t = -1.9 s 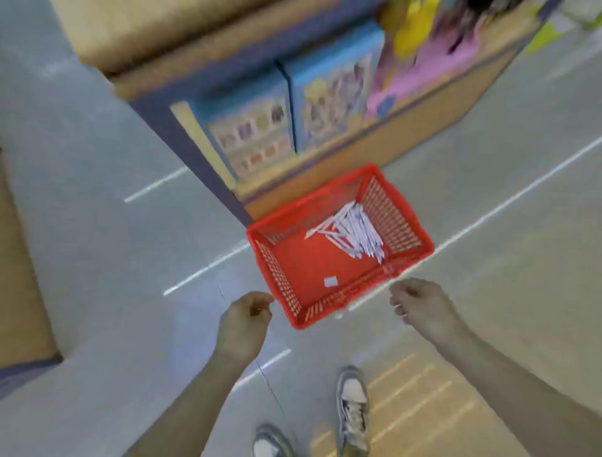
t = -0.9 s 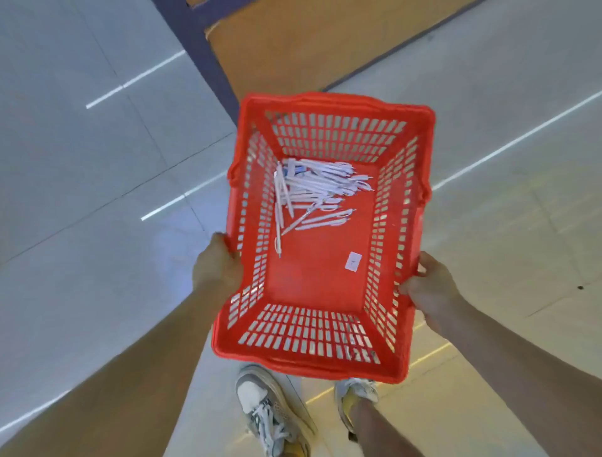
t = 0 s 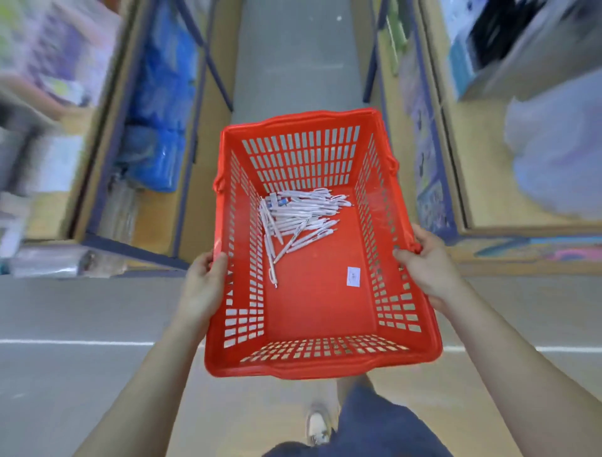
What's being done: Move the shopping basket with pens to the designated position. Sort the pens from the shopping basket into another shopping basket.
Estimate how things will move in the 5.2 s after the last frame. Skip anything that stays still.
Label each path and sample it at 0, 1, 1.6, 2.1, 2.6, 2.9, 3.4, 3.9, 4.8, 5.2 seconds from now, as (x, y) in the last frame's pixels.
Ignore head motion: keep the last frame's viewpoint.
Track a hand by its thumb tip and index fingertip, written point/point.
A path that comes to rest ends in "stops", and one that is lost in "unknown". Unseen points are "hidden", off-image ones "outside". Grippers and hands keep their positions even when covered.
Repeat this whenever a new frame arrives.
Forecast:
red shopping basket with white sticker: (318, 250) outside outside outside outside outside outside outside outside outside
left hand: (225, 253)/(230, 259) outside outside outside outside outside outside outside outside outside
right hand: (395, 253)/(386, 229) outside outside outside outside outside outside outside outside outside

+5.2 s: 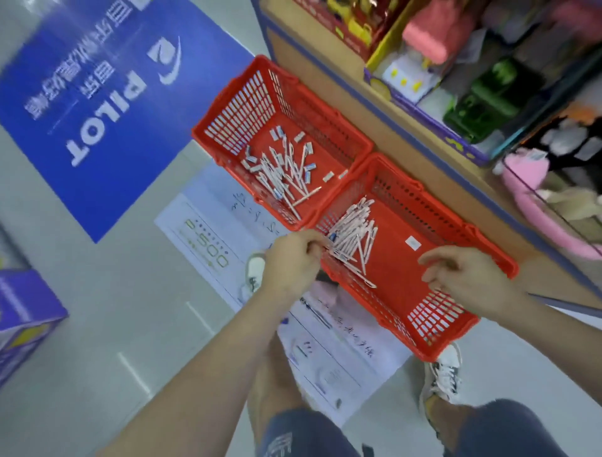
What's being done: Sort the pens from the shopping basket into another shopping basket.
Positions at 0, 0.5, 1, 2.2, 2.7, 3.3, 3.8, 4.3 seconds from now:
left hand: (308, 245)/(330, 246) (251, 184)/(263, 188) (272, 170)/(283, 168) unknown
right hand: (434, 270)/(415, 265) (326, 188)/(318, 182) (305, 173)/(308, 170) unknown

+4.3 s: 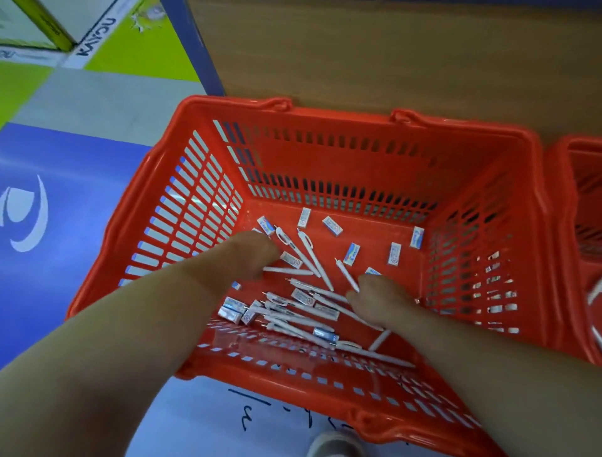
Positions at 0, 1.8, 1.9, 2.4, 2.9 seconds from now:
white pen: (315, 259) (315, 259) (315, 259) (302, 256) (297, 232)
white pen: (318, 290) (318, 290) (318, 290) (336, 287) (358, 203)
white pen: (296, 251) (296, 251) (296, 251) (291, 260) (274, 264)
left hand: (262, 267)/(269, 259) (274, 281)/(278, 272) (272, 265)/(291, 250) (277, 253)/(284, 242) (268, 238)/(274, 243)
right hand: (351, 288)/(361, 288) (352, 264)/(342, 263) (354, 290)/(345, 287) (364, 309)/(362, 291) (361, 211)/(366, 226)

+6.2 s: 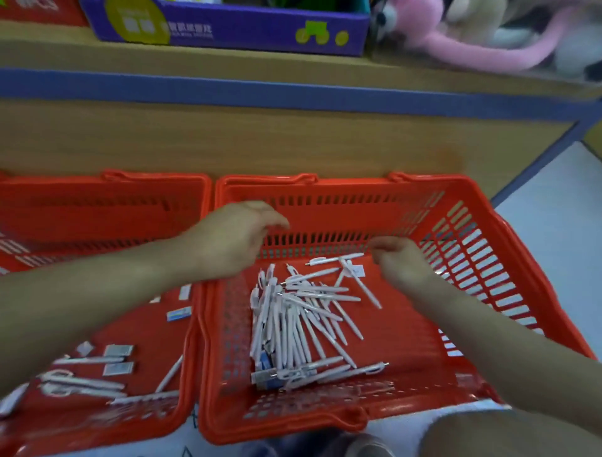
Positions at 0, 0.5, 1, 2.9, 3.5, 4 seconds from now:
white pen: (7, 334) (7, 334) (59, 312) hidden hidden hidden
white pen: hidden (84, 361) (84, 361) (84, 361) (103, 364) (82, 317)
few white pens: hidden (92, 388) (92, 388) (92, 388) (134, 392) (86, 366)
left hand: (254, 229)/(285, 229) outside/(23, 287) (29, 339)/(51, 306) (36, 349)/(55, 344) (69, 355)/(90, 348) (46, 335)/(64, 312)

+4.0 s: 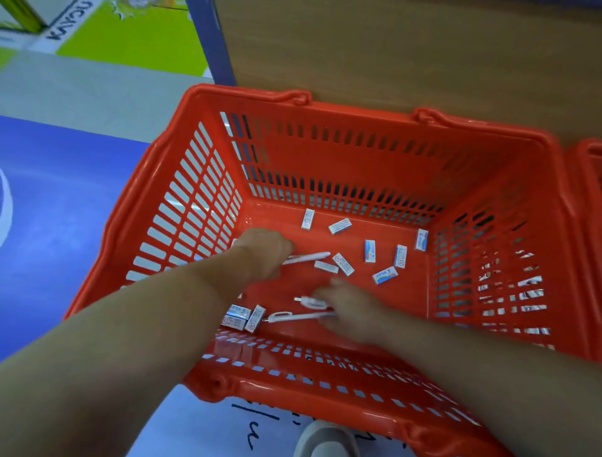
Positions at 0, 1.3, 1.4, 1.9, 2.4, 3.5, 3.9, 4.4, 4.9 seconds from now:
white pen: (303, 258) outside outside hidden hidden hidden hidden hidden hidden
few white pens: (315, 309) outside outside hidden hidden hidden hidden hidden hidden
white and blue eraser: hidden hidden hidden hidden hidden hidden hidden outside (515, 169)
white and blue eraser: hidden hidden hidden hidden hidden hidden (585, 311) outside outside
left hand: (279, 269)/(287, 249) outside outside outside (524, 326)/(494, 298) (525, 374)/(513, 356) (546, 351)/(546, 325) outside/(588, 292) (505, 192)/(505, 204)
right hand: (322, 315)/(316, 305) outside outside outside (546, 328)/(514, 292) (551, 329)/(534, 313) (590, 318)/(580, 301) outside outside

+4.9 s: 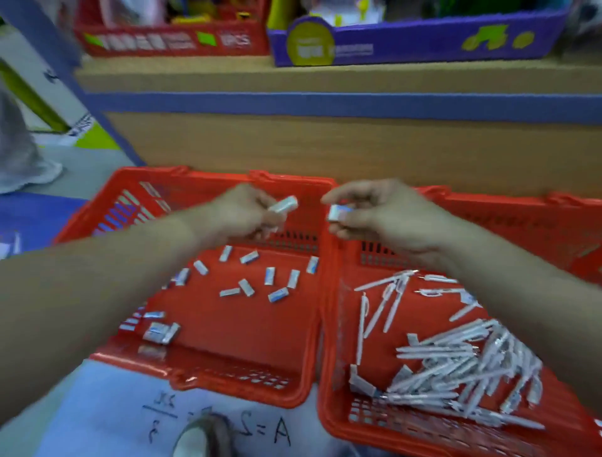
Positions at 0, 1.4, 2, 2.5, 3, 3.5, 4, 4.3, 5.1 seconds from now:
white and blue eraser: (413, 340) hidden (379, 203) hidden hidden hidden hidden hidden hidden
pair of white and blue erasers: (360, 383) (360, 383) (360, 383) (360, 383) (374, 368) (388, 355) (401, 341) (404, 336) (485, 242)
white and blue eraser: hidden hidden hidden hidden hidden (473, 349) (473, 349) (473, 349) (485, 281)
left hand: (284, 221)/(281, 228) (387, 340)/(384, 336) (385, 195)/(391, 194) (306, 218)/(330, 205) (374, 367)/(377, 357) (379, 368)/(380, 361) (392, 351)/(399, 326) (404, 339)/(401, 328) (481, 238)/(481, 235)
right hand: (337, 221)/(324, 206) (436, 312)/(451, 326) (417, 236)/(411, 217) (366, 219)/(363, 206) (422, 377)/(398, 373) (449, 338)/(436, 333) (416, 353)/(407, 332) (426, 327)/(445, 339) (451, 271)/(452, 277)

